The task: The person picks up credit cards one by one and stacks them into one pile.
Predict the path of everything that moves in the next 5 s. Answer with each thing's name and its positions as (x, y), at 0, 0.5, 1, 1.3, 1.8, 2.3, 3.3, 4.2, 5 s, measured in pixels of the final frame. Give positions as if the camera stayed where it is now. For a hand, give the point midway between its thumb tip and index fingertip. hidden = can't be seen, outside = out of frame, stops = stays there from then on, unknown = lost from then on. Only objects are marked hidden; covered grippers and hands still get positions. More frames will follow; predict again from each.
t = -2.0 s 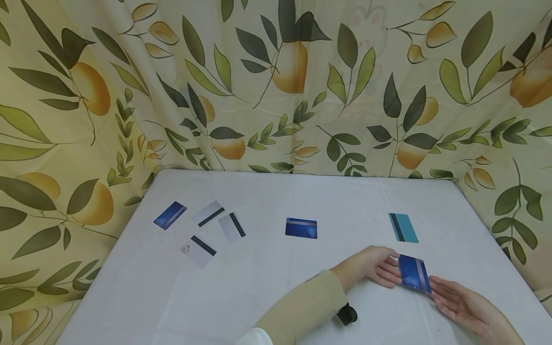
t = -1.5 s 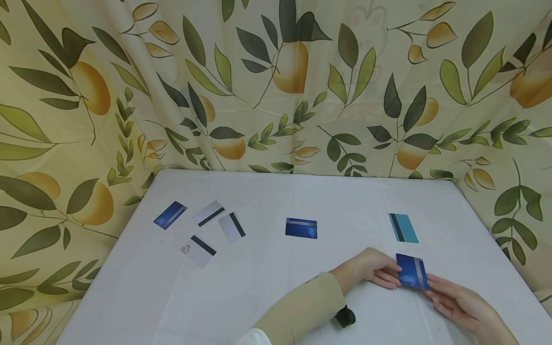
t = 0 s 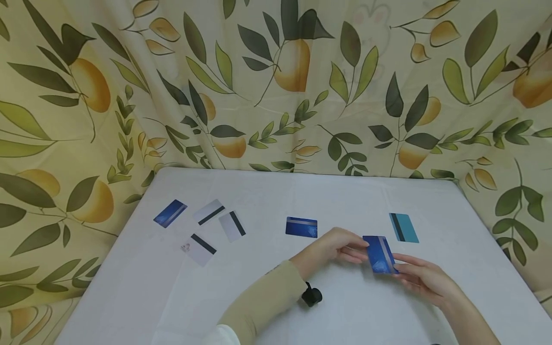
dark blue credit card: (380, 255) (371, 260) (364, 241) (357, 232) (351, 228) (346, 229) (310, 228) (303, 226) (302, 226)
left hand: (376, 244) (366, 250) (359, 236) (352, 228) (346, 227) (339, 226) (307, 229) (298, 225) (298, 224)
right hand: (403, 260) (392, 263) (391, 245) (380, 240) (371, 239) (368, 236) (335, 232) (327, 229) (326, 227)

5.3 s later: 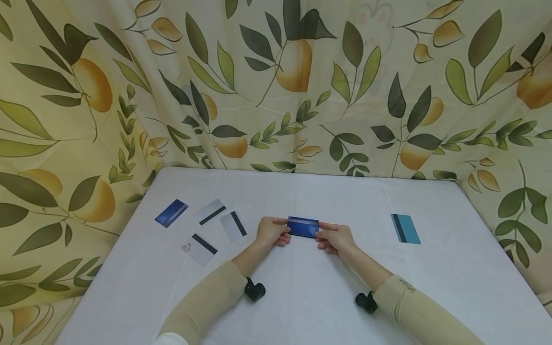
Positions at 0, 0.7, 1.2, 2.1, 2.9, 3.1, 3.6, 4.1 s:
left hand: (299, 225) (298, 224) (299, 226) (299, 226) (298, 224) (298, 223) (317, 219) (343, 214)
right hand: (327, 228) (327, 227) (327, 227) (327, 227) (330, 226) (336, 224) (370, 219) (406, 222)

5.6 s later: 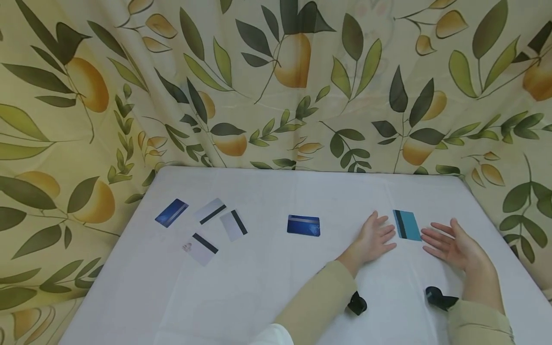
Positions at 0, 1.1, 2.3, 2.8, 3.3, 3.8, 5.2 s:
teal card with black stripe: (407, 225) (405, 230) (397, 227) (391, 224) (383, 223) (376, 224) (340, 234)
left hand: (392, 214) (390, 214) (390, 220) (390, 227) (383, 227) (371, 227) (334, 224)
right hand: (449, 219) (434, 226) (417, 229) (411, 226) (404, 226) (405, 221) (369, 235)

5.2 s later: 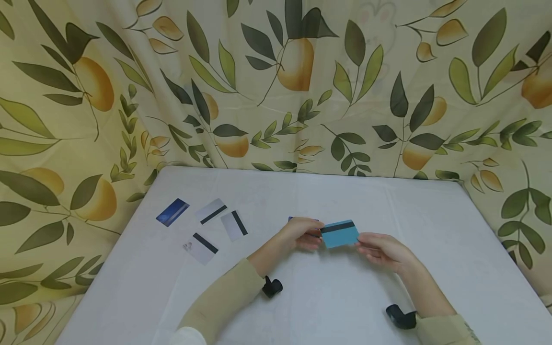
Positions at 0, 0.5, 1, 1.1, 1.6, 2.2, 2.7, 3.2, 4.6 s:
teal card with black stripe: (340, 235) (331, 224) (315, 225) (311, 225) (304, 226) stops
left hand: (334, 226) (327, 230) (309, 228) (307, 228) (300, 227) stops
right hand: (368, 237) (357, 230) (337, 234) (335, 233) (328, 231) stops

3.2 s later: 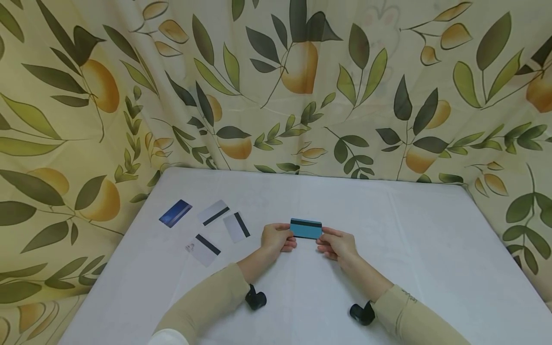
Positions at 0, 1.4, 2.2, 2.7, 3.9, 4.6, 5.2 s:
left hand: (302, 230) (303, 230) (296, 224) (259, 216) (220, 219) (220, 220) (224, 221)
right hand: (331, 232) (330, 232) (329, 231) (317, 219) (269, 211) (259, 214) (259, 215)

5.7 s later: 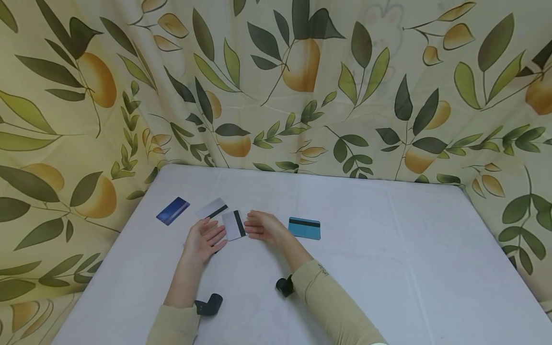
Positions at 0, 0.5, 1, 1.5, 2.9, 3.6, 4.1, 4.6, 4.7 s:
white card with black stripe: (234, 225) (235, 226) (237, 226) (239, 226) (259, 241) (269, 227) (280, 226) (292, 227) (295, 227)
left hand: (223, 220) (223, 220) (229, 221) (233, 222) (252, 239) (264, 229) (275, 230) (287, 231) (290, 230)
right hand: (259, 214) (259, 214) (261, 219) (261, 225) (280, 233) (296, 222) (306, 229) (317, 230) (320, 229)

